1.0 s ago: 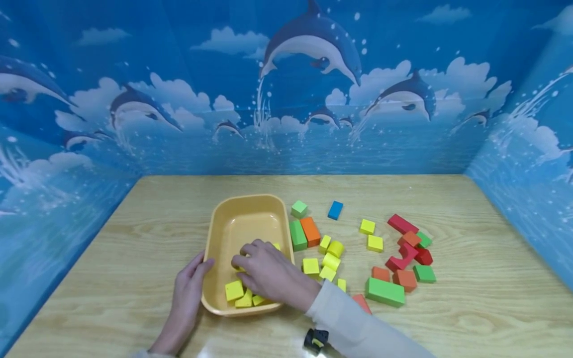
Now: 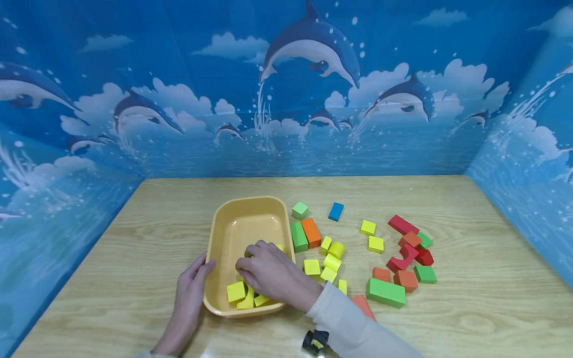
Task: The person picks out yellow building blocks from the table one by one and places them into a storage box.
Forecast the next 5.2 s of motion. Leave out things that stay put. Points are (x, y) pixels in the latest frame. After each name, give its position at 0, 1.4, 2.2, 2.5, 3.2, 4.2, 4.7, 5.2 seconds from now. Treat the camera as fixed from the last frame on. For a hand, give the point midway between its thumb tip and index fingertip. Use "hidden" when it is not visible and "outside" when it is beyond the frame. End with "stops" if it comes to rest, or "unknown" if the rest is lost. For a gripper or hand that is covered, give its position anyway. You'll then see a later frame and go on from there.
yellow square block: (368, 228) (368, 228) (367, 229) (372, 233) (341, 221) (236, 272) stops
right hand: (237, 272) (265, 255) (360, 238) (363, 246) (332, 229) (228, 277) stops

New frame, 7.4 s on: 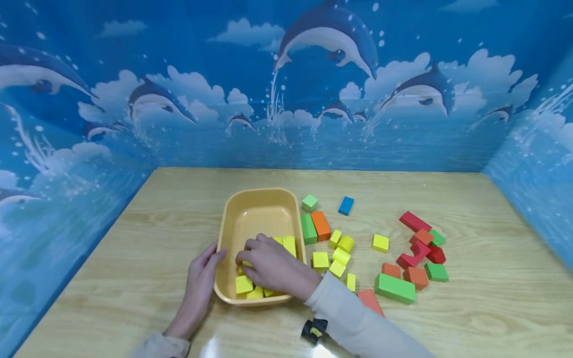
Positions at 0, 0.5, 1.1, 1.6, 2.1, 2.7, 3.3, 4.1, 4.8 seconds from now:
yellow cylinder block: (346, 244) (346, 244) (346, 244) (346, 242) (345, 238) (312, 231) (268, 239) (239, 238) (239, 238)
right hand: (239, 269) (238, 269) (264, 245) (336, 239) (338, 236) (310, 231) (263, 242) (264, 242) (273, 230)

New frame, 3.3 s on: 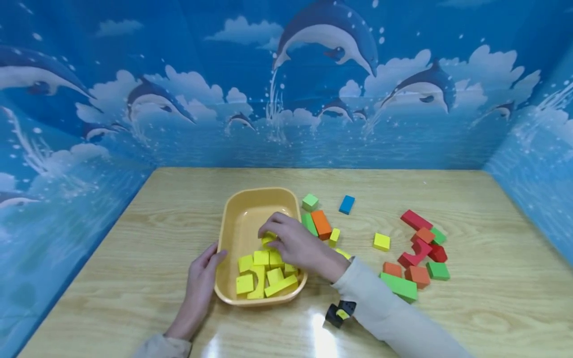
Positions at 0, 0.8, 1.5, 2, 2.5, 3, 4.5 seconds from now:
yellow cylinder block: (269, 239) (239, 238) stops
right hand: (263, 242) (265, 242) (274, 231) (312, 238) (313, 265) (314, 267) (322, 265)

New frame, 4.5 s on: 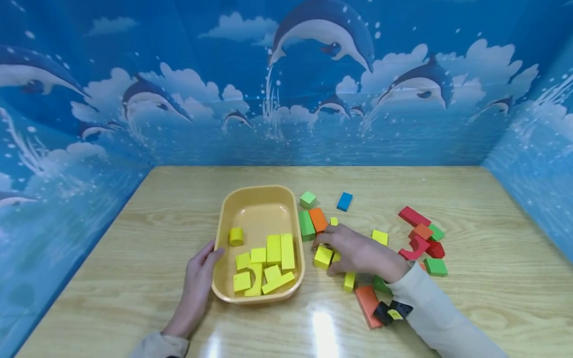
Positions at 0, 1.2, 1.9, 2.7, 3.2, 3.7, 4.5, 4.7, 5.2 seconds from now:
yellow cylinder block: (336, 257) (305, 234) (260, 239) (249, 238) stops
yellow cube block: (323, 257) (322, 259) (322, 259) (322, 259) (322, 259) (322, 259) (319, 249) (318, 235) (264, 228)
right hand: (319, 262) (294, 236) (256, 239) (260, 240) (263, 233) (310, 208) (324, 249) (315, 238) (260, 229)

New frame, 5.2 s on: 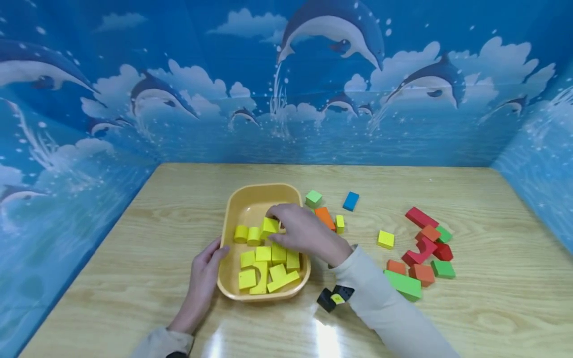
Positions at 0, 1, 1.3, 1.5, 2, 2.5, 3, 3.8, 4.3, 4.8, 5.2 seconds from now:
right hand: (266, 227) (265, 227) (266, 229) (267, 228) (260, 230) (270, 231) (273, 232) (274, 231) (274, 231) (316, 221) (342, 270)

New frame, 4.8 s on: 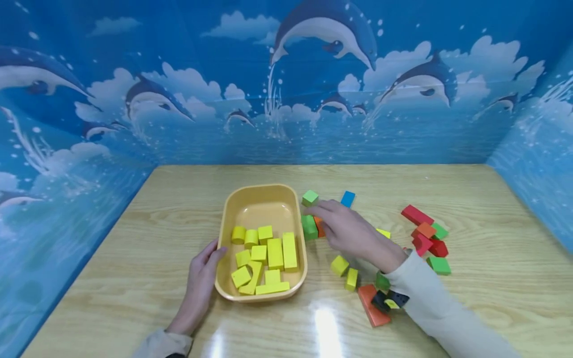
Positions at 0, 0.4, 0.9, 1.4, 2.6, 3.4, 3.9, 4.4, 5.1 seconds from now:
small yellow rectangular block: (352, 279) (351, 279) (356, 272) (299, 222) (277, 220) (280, 209) stops
yellow square block: (384, 234) (384, 234) (384, 234) (384, 234) (384, 234) (384, 234) (376, 239) (331, 226) (278, 228)
right hand: (312, 220) (338, 269) (344, 270) (290, 225) (270, 220) (327, 220) (370, 244) (328, 228) (276, 231)

